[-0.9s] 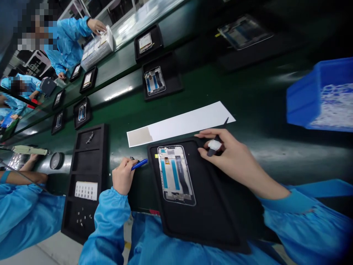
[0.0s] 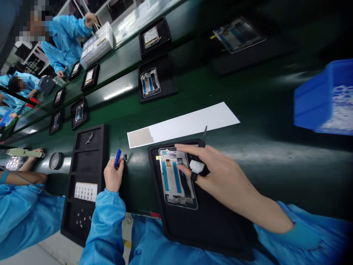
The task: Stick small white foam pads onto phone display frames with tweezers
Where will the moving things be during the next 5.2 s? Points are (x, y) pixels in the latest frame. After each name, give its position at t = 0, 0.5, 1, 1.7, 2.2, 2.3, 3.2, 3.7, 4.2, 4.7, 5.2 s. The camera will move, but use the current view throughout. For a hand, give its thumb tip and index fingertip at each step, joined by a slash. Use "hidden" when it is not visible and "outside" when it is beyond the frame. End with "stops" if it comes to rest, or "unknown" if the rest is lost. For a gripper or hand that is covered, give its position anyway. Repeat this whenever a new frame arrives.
phone display frame: (177, 177) (177, 177) (177, 177) (177, 177) (177, 177) (177, 177) (177, 177) (177, 177) (177, 177) (183, 191) (187, 192)
blue stick tool with cream tip: (117, 161) (129, 168) (132, 167) (129, 173) (132, 172) (133, 170) (138, 169) (136, 169) (136, 166) (148, 163) (158, 160)
black tweezers with white wrap: (199, 162) (167, 169) (179, 163) (179, 170) (186, 167) (185, 169) (191, 167) (194, 172) (192, 167) (190, 163) (193, 163)
small black component: (122, 159) (149, 171) (159, 171) (159, 177) hidden hidden hidden hidden hidden hidden hidden
left hand: (122, 161)/(122, 161) (148, 168)/(146, 169) (137, 166)/(138, 167) (126, 165)/(140, 176) (142, 170)/(143, 172) (143, 169)/(143, 170) (148, 168)/(147, 169) (145, 167)/(145, 168) (150, 162)/(147, 161) (161, 162)/(158, 158) (172, 160)/(172, 158)
right hand: (182, 164)/(175, 149) (154, 173)/(149, 164) (161, 168)/(160, 157) (161, 175)/(158, 162) (166, 172)/(163, 157) (167, 173)/(162, 158) (173, 173)/(168, 154) (175, 172)/(173, 157) unknown

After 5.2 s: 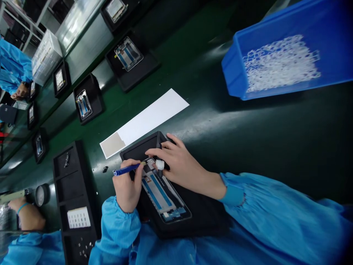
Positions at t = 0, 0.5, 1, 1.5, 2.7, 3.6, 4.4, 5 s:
blue stick tool with cream tip: (129, 169) (134, 170) (137, 170) (133, 166) (134, 179) (125, 166) (126, 171) (133, 172)
left hand: (141, 165)/(140, 163) (143, 165)/(143, 163) (144, 164)/(145, 163) (144, 163)/(144, 162) (145, 167)/(145, 168) (139, 162)/(136, 162) (139, 165)/(136, 165) (144, 164)/(143, 164)

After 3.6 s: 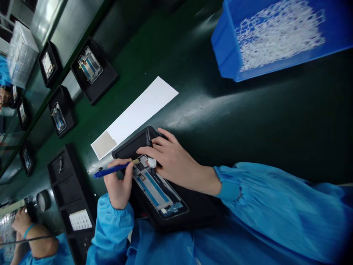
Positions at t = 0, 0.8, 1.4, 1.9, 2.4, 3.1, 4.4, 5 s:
blue stick tool with cream tip: (116, 169) (117, 174) (124, 174) (124, 172) (114, 174) (100, 171) (116, 176) (121, 175)
left hand: (130, 163)/(127, 163) (131, 165)/(127, 166) (135, 164)/(134, 165) (135, 163)/(133, 164) (128, 165)/(123, 167) (100, 167)/(101, 167) (128, 166)/(123, 166) (132, 163)/(130, 162)
right hand: (157, 157)/(137, 152) (157, 156)/(138, 153) (157, 157)/(138, 152) (156, 156)/(138, 152) (157, 157)/(139, 153) (149, 157)/(134, 155) (156, 155)/(138, 152) (156, 155)/(139, 151)

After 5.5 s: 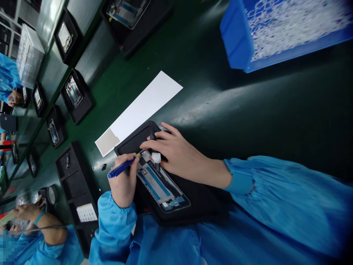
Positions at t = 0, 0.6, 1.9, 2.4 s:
blue stick tool with cream tip: (123, 166) (122, 177) (125, 173) (113, 164)
left hand: (137, 158)/(135, 157) (135, 164)/(132, 166) (138, 162)/(136, 161) (128, 159)/(121, 161)

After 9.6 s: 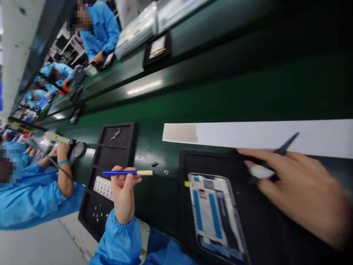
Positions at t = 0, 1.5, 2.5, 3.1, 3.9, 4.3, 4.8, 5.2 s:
blue stick tool with cream tip: (127, 173) (202, 178) (211, 189) (216, 182) (210, 194) (195, 148) (201, 151) (198, 150)
black tweezers with white wrap: hidden (251, 186) (255, 187) (252, 185) outside (343, 122) (239, 123) (276, 125)
left hand: (130, 172)/(120, 168) (211, 180)/(213, 174) (221, 183)/(223, 187) (226, 181)/(233, 180) (194, 183)/(208, 175) (186, 151)/(202, 142) (191, 146)/(207, 144) (186, 146)/(204, 141)

